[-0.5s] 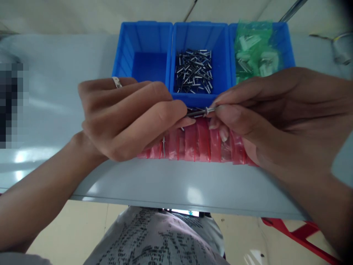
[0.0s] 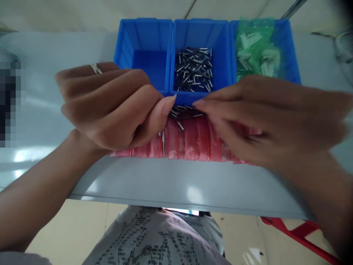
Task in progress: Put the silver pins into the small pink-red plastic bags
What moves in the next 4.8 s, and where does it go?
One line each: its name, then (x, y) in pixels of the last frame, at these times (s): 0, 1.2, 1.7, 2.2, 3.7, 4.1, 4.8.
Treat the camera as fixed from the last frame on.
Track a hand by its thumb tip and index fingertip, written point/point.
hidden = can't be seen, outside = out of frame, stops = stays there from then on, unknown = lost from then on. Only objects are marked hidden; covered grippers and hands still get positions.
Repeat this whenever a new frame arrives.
right hand: (207, 106)/(201, 102) (213, 108)/(221, 89) (212, 108)/(223, 89) unknown

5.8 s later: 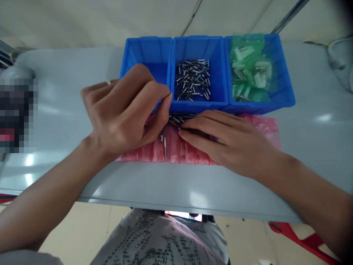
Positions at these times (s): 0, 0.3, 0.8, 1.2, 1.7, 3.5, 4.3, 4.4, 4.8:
silver rivet pin: hidden hidden hidden (175, 134) (198, 120) hidden hidden hidden hidden
left hand: (160, 95)/(159, 99) (162, 102)/(162, 101) (163, 104)/(165, 105) (164, 104)/(164, 105) (180, 124)/(182, 112) (160, 106)/(159, 104) (168, 112)/(181, 97) stops
right hand: (195, 134)/(183, 134) (196, 132)/(182, 126) (192, 131)/(179, 129) (194, 133)/(180, 134) (202, 125)/(206, 118) (201, 125)/(201, 129) (202, 130)/(190, 131) (200, 129)/(189, 129) (201, 127)/(188, 129)

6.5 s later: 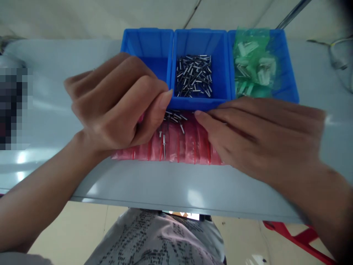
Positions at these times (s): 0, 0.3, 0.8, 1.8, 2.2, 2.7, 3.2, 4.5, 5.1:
left hand: (152, 99)/(157, 98) (158, 99)/(156, 99) (162, 106)/(161, 105) (174, 107)/(174, 109) (155, 101)/(156, 105) (156, 105)/(155, 107) (181, 127)/(185, 103) (153, 104)/(161, 94) (146, 93)/(155, 93)

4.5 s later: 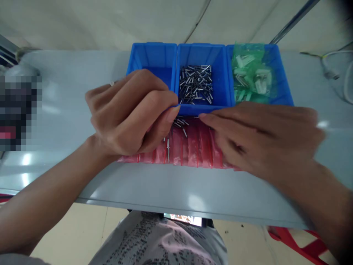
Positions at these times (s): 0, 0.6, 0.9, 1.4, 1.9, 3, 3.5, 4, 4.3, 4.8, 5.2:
left hand: (160, 111)/(167, 102) (154, 101)/(161, 101) (158, 105)/(163, 103) (182, 125)/(183, 107) (175, 119)/(179, 113) (155, 115)/(168, 106) (172, 113)/(166, 114) (168, 116)/(167, 110) (164, 114)/(167, 111) (182, 123)/(183, 116) (169, 118)/(177, 110)
right hand: (214, 119)/(208, 125) (189, 143)/(182, 134) (194, 140)/(182, 142) (218, 119)/(211, 114) (216, 120)/(231, 104) (232, 106)/(226, 88) (198, 139)/(185, 138) (195, 131)/(185, 132) (198, 136)/(185, 131) (206, 130)/(199, 125) (214, 116)/(213, 113)

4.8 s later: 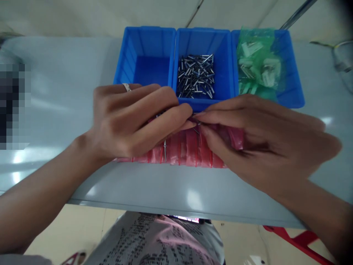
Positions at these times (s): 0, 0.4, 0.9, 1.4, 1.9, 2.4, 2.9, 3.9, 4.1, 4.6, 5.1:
silver rivet pin: (195, 118) (201, 113) (201, 119) hidden hidden hidden hidden hidden hidden hidden hidden
silver rivet pin: hidden (193, 125) (191, 124) (190, 122) (189, 121) (201, 111) (215, 42) hidden hidden hidden hidden
silver rivet pin: (165, 150) (165, 150) (165, 150) (165, 150) (165, 150) (165, 150) (165, 150) (227, 93) (220, 92) (200, 109) (204, 97)
left hand: (180, 119)/(181, 110) (165, 113)/(174, 105) (179, 127)/(162, 126) (163, 99)/(136, 125) (163, 100)/(143, 123) (177, 111)/(178, 101) (155, 113)/(154, 110) (145, 97)/(152, 105) (181, 123)/(183, 102) (177, 117)/(178, 108) (162, 117)/(155, 125)
right hand: (206, 127)/(199, 121) (217, 111)/(216, 107) (220, 110)/(221, 102) (195, 138)/(178, 131) (205, 129)/(188, 128) (225, 110)/(234, 93) unknown

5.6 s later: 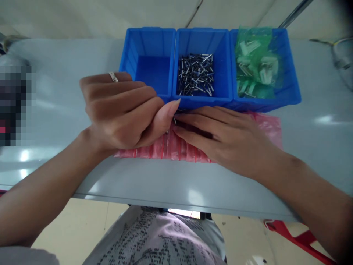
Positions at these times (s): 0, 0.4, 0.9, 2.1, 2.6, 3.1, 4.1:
silver rivet pin: hidden (173, 125) hidden (202, 60) hidden hidden hidden
left hand: (168, 100)/(145, 121) (168, 100)/(145, 120) (177, 125)/(175, 103) (159, 106)/(146, 121) (161, 104)/(150, 125) (160, 104)/(148, 122) (191, 136)/(185, 107)
right hand: (192, 132)/(178, 130) (186, 138)/(180, 135) (208, 116)/(202, 122) (262, 78)/(256, 36) (190, 138)/(168, 136) (183, 142)/(167, 136) (215, 106)/(212, 97)

